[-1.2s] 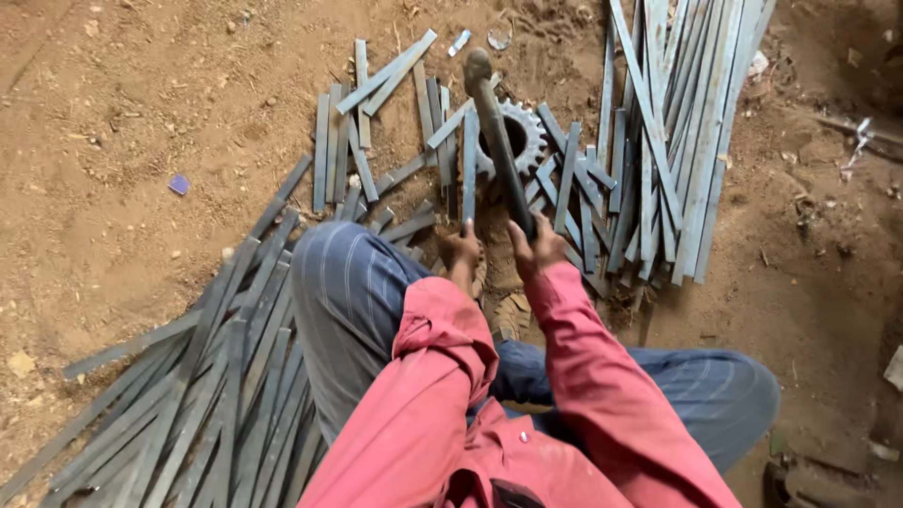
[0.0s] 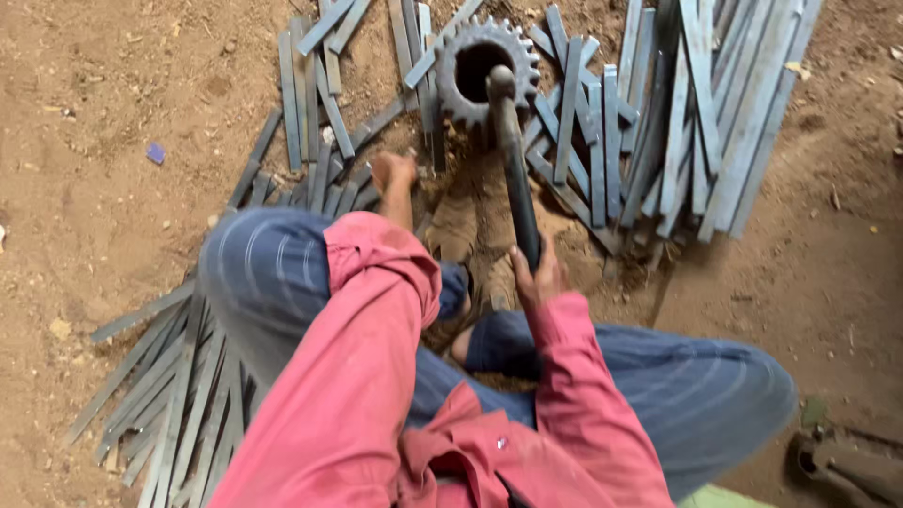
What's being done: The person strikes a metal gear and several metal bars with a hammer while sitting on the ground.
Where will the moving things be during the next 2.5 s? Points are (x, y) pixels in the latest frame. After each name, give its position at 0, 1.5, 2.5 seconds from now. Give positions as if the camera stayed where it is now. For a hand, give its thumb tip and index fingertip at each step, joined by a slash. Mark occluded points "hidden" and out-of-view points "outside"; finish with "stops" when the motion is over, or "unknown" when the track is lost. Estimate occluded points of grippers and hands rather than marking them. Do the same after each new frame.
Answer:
ball-peen hammer with dark handle: (515, 169) (506, 154) (519, 146)
short flat metal bar: hidden (462, 74) (461, 40)
left hand: (414, 152)/(396, 166) (467, 130)/(454, 125) (465, 61)/(473, 69)
right hand: (513, 249)/(539, 229) (496, 222)/(505, 219) (512, 215)/(513, 221)

